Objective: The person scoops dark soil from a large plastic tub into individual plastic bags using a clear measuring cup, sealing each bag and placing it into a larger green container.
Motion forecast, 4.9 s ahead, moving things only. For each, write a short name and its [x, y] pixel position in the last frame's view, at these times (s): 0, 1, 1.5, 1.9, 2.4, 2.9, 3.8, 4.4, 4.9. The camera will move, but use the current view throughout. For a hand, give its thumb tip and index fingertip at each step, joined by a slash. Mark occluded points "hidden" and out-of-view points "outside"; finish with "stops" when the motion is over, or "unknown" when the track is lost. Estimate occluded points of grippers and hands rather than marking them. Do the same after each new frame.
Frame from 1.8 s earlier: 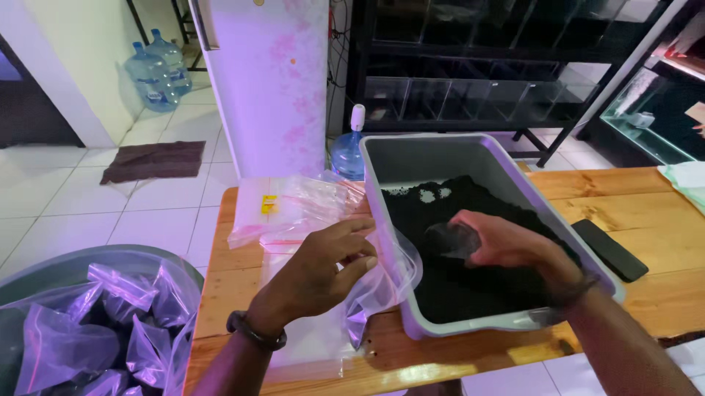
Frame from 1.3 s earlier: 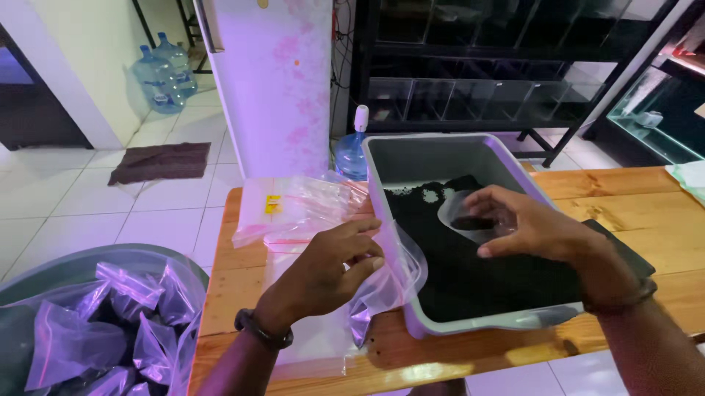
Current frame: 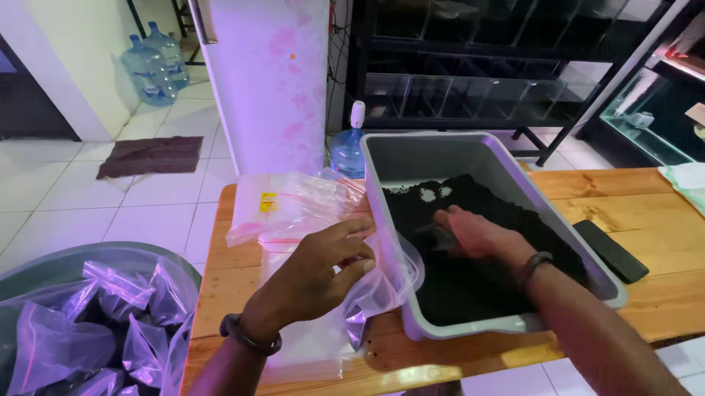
clear plastic scoop cup: [435, 238] [452, 217] [415, 238] [484, 245] [457, 241] stops
clear zip bag with soil: [380, 286] [383, 290] [377, 292] [379, 290] [378, 286] [369, 285] [322, 288] [311, 315] [306, 312]
left hand: [370, 262]/[378, 261] [371, 262]/[373, 271] [368, 261]/[365, 271] [365, 261]/[364, 269] [369, 261]/[371, 261] [367, 224]/[379, 216] [292, 232]/[299, 238] [306, 381]/[304, 307] [307, 357]/[299, 317]
right hand: [451, 253]/[436, 230] [474, 258]/[458, 198] [448, 258]/[401, 220] [477, 276]/[504, 226] [439, 302]/[456, 261] [386, 303]/[392, 299] [388, 254]/[389, 255] [302, 367]/[332, 283] [300, 363]/[314, 304]

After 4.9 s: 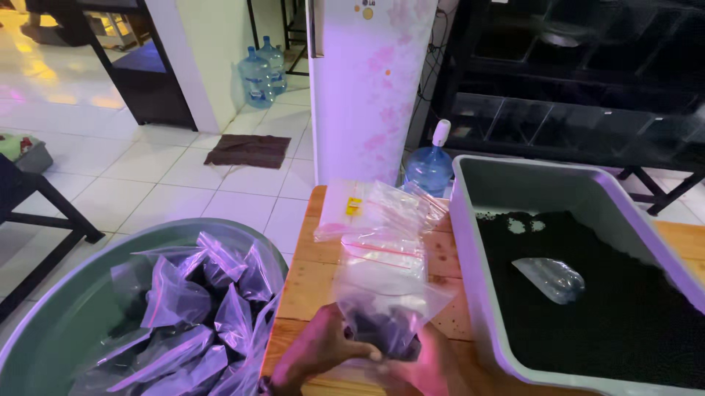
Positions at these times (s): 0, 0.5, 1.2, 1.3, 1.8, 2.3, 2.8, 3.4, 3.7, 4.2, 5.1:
clear zip bag with soil: [386, 317] [385, 328] [384, 335] [384, 335] [384, 332] [381, 333] [392, 331] [335, 318] [191, 315] [1, 331] [38, 369]
left hand: [385, 360]/[380, 320] [361, 291]/[374, 295] [386, 310]/[381, 291] [391, 304]/[387, 297] [368, 301]/[366, 299] [385, 301]/[381, 296] [384, 301]/[381, 285] [320, 292]/[318, 285] [199, 291]/[203, 283] outside/[8, 313] [17, 373]/[30, 364]
right hand: [372, 365]/[391, 311] [434, 303]/[421, 304] [405, 313]/[408, 307] [406, 315]/[408, 298] [411, 310]/[410, 304] [417, 309]/[418, 302] [445, 314]/[460, 279] [416, 270]/[410, 261] [303, 242]/[300, 245] [96, 259]/[97, 264] [87, 323]/[91, 332]

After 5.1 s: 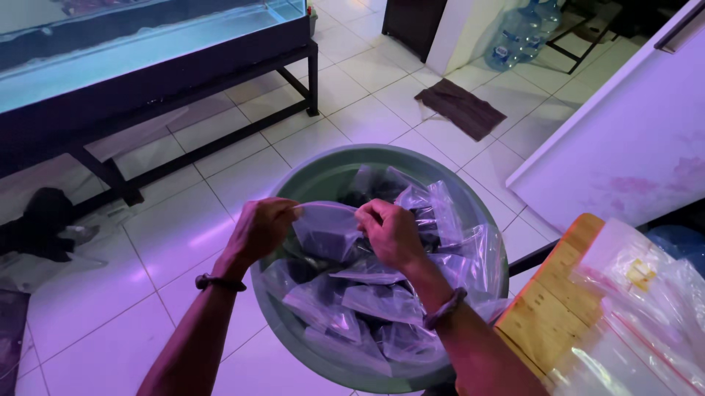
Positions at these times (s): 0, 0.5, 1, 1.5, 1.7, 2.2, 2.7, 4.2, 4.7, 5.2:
clear zip bag with soil: [327, 231] [306, 241] [295, 265] [294, 304] [293, 304] [300, 274] [300, 274] hidden hidden hidden
left hand: [300, 214]/[304, 211] [276, 219]/[283, 223] [276, 219]/[294, 218] [308, 268]/[328, 246] [312, 266]/[328, 246] [386, 267]/[386, 269] [570, 372]/[567, 367] outside outside outside
right hand: [357, 212]/[354, 220] [328, 233]/[325, 242] [308, 266]/[311, 270] [300, 303]/[315, 294] [303, 299]/[318, 295] [392, 287]/[395, 269] [568, 374]/[580, 354] outside outside outside

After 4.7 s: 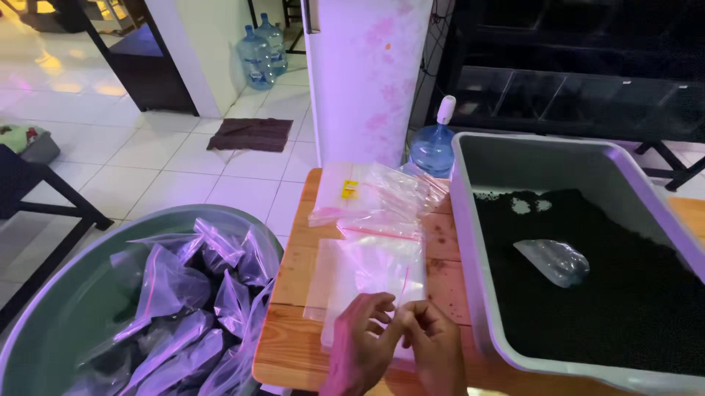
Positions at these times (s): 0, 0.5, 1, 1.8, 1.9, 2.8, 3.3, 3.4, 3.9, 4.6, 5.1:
clear plastic scoop cup: [553, 262] [553, 262] [553, 262] [553, 262] [553, 262] [538, 248] [523, 242] [517, 247] [545, 245] [542, 266] [517, 258]
clear zip bag with red strip: [363, 280] [371, 282] [380, 296] [405, 297] [412, 305] [444, 291] [448, 293] [451, 294] [460, 312] [469, 316] [453, 313]
left hand: [406, 313]/[397, 300] [393, 312]/[399, 324] [369, 315]/[365, 308] [397, 310]/[375, 311] [402, 310]/[382, 311] [424, 290]/[409, 284] [429, 291]/[414, 284] [430, 292]/[415, 284] [454, 287]/[441, 279] [484, 282]/[468, 276] [467, 279]/[451, 273]
right hand: [402, 314]/[398, 319] [395, 325]/[397, 333] [413, 307]/[421, 300] [451, 285]/[432, 271] [452, 290]/[435, 270] [565, 272]/[555, 238] [518, 256]/[517, 241] [522, 268]/[512, 248] [550, 285]/[533, 237] [567, 292]/[522, 247] [566, 270]/[509, 244]

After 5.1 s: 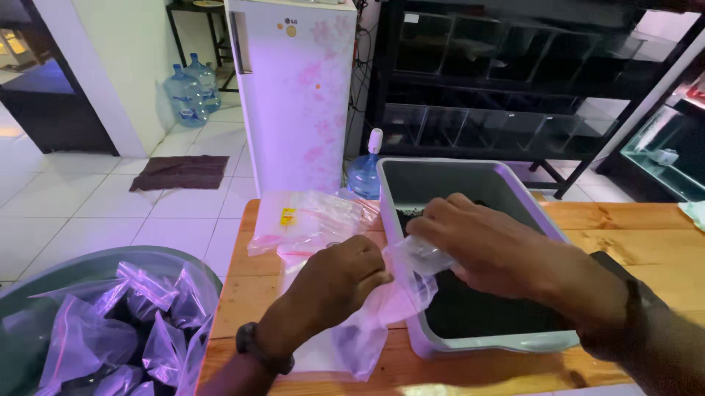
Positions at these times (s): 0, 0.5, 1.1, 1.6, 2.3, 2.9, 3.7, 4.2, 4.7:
clear plastic scoop cup: [425, 255] [463, 257] [455, 259] [465, 230] [428, 261] [443, 259] [466, 232] [425, 264] [453, 243]
clear zip bag with red strip: [380, 311] [379, 311] [389, 314] stops
left hand: [390, 280]/[376, 276] [377, 280]/[378, 273] [400, 295]/[385, 304] [391, 296]/[389, 291] [390, 292]/[386, 300] [390, 293]/[382, 305] [395, 293]/[388, 303] [391, 294]/[394, 294] [385, 294]/[381, 304]
right hand: [462, 260]/[418, 245] [482, 274]/[463, 247] [469, 286]/[448, 254] [479, 269]/[463, 222] [451, 288]/[417, 244] [449, 268]/[446, 254] [477, 268]/[464, 230] [449, 285]/[405, 246] [479, 267]/[458, 224]

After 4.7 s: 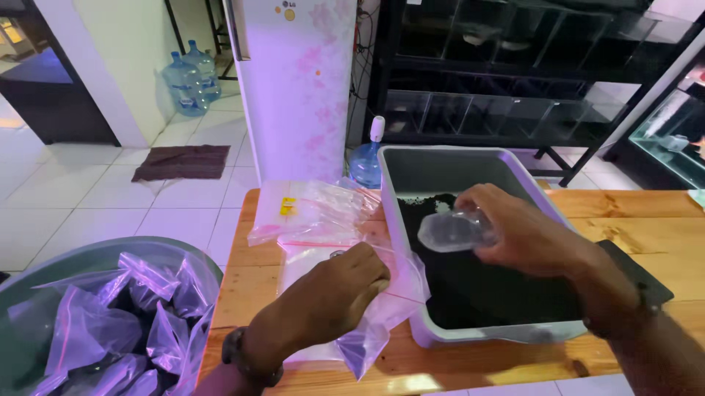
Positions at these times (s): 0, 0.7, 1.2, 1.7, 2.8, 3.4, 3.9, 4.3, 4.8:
clear plastic scoop cup: [454, 231] [437, 243] [474, 219] [416, 265] [461, 272] [490, 240] [409, 267] [457, 251] [474, 297]
left hand: [383, 283]/[379, 294] [388, 286]/[379, 297] [389, 285]/[381, 298] [383, 288]/[386, 290] [383, 294]/[380, 302] [388, 296]/[384, 306] [382, 293]/[382, 299] [384, 295]/[379, 303] [388, 298]/[383, 309]
right hand: [480, 255]/[459, 211] [456, 266]/[439, 233] [483, 255]/[470, 213] [452, 276]/[403, 250] [486, 296]/[462, 267] [500, 275]/[484, 232] [450, 268]/[400, 250] [483, 275]/[460, 228] [509, 313]/[470, 290]

